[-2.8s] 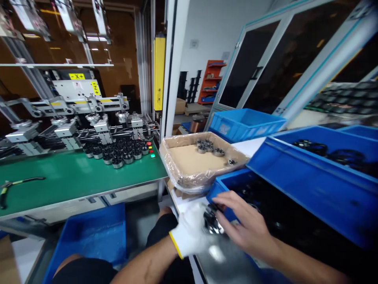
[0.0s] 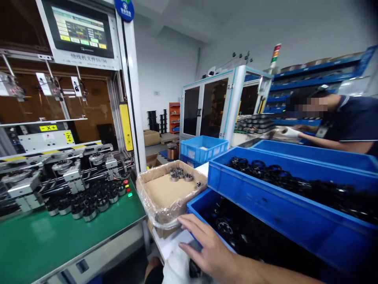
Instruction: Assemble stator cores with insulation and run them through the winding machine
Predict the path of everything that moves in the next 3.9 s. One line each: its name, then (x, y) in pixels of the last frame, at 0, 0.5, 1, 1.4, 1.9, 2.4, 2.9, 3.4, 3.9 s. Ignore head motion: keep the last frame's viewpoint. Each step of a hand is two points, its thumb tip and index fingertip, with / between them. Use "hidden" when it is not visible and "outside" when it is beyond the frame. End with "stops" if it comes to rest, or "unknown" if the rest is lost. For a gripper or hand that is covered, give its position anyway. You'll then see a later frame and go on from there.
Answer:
silver slotted stator core: (168, 226) (165, 218) (181, 231) (187, 233) (185, 238) (180, 240) (180, 237) (167, 247) (159, 251)
black plastic insulation cap: (194, 268) (158, 214) (181, 224) (186, 224) (184, 229) (179, 231) (179, 227) (166, 239) (158, 242)
right hand: (184, 239)/(176, 218) (187, 238)/(180, 213) (183, 253)/(179, 230) (186, 253)/(183, 233) (183, 253)/(181, 233) (182, 258)/(179, 238) (181, 255)/(179, 233) (184, 255)/(174, 241) (180, 258)/(172, 239)

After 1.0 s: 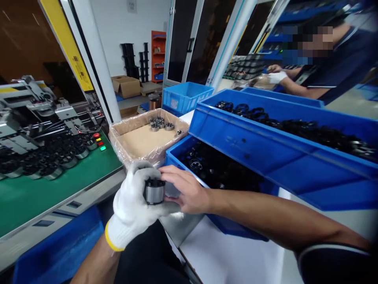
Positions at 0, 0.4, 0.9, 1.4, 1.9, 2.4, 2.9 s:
silver slotted stator core: (154, 193) (162, 197) (159, 201) (151, 204) (153, 197) (134, 211) (119, 222)
black plastic insulation cap: (154, 183) (162, 185) (159, 189) (150, 194) (152, 184) (132, 202) (118, 211)
left hand: (171, 198)/(159, 174) (167, 209)/(157, 175) (166, 200)/(154, 167) (159, 202)/(154, 178) (153, 201)/(146, 171) (163, 205)/(154, 177) (159, 210)/(149, 184)
right hand: (159, 198)/(157, 180) (163, 198)/(160, 183) (160, 197)/(158, 183) (159, 202)/(156, 187) (157, 200)/(155, 183) (161, 197)/(150, 189) (157, 200)/(148, 187)

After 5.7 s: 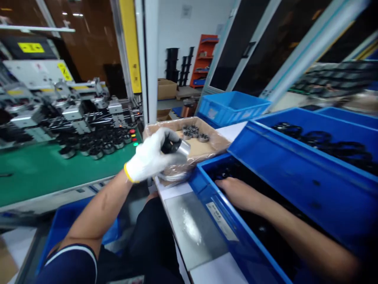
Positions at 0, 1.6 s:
silver slotted stator core: (179, 148) (154, 208)
left hand: (181, 158)/(176, 141) (166, 230)/(162, 185)
right hand: (219, 190)/(216, 194) (169, 212)/(166, 212)

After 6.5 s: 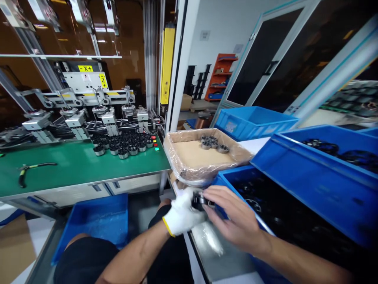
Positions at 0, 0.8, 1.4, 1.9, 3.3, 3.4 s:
silver slotted stator core: (196, 200) (184, 194) (185, 199) (185, 199) (182, 203) (184, 205)
black plastic insulation cap: (202, 201) (194, 195) (198, 207) (198, 205) (193, 206) (194, 209)
left hand: (202, 211)/(198, 192) (197, 212)/(186, 176) (200, 230)/(192, 181) (194, 217)/(190, 183) (199, 219)/(189, 185) (200, 221)/(190, 186)
right hand: (207, 203)/(200, 199) (199, 212)/(196, 205) (198, 220)/(200, 201) (197, 214)/(199, 197) (201, 211)/(199, 196) (200, 209)/(198, 201)

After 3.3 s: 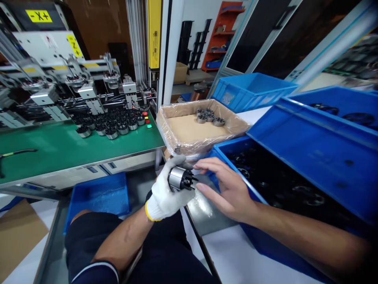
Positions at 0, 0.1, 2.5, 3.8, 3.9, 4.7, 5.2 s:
silver slotted stator core: (177, 177) (178, 180) (195, 171) (194, 182) (193, 182) (190, 180) (188, 183)
black plastic insulation cap: (187, 180) (188, 182) (200, 170) (193, 172) (193, 173) (189, 171) (188, 174)
right hand: (196, 184)/(194, 170) (195, 182)/(192, 174) (204, 179)/(200, 169) (197, 183)/(196, 172) stops

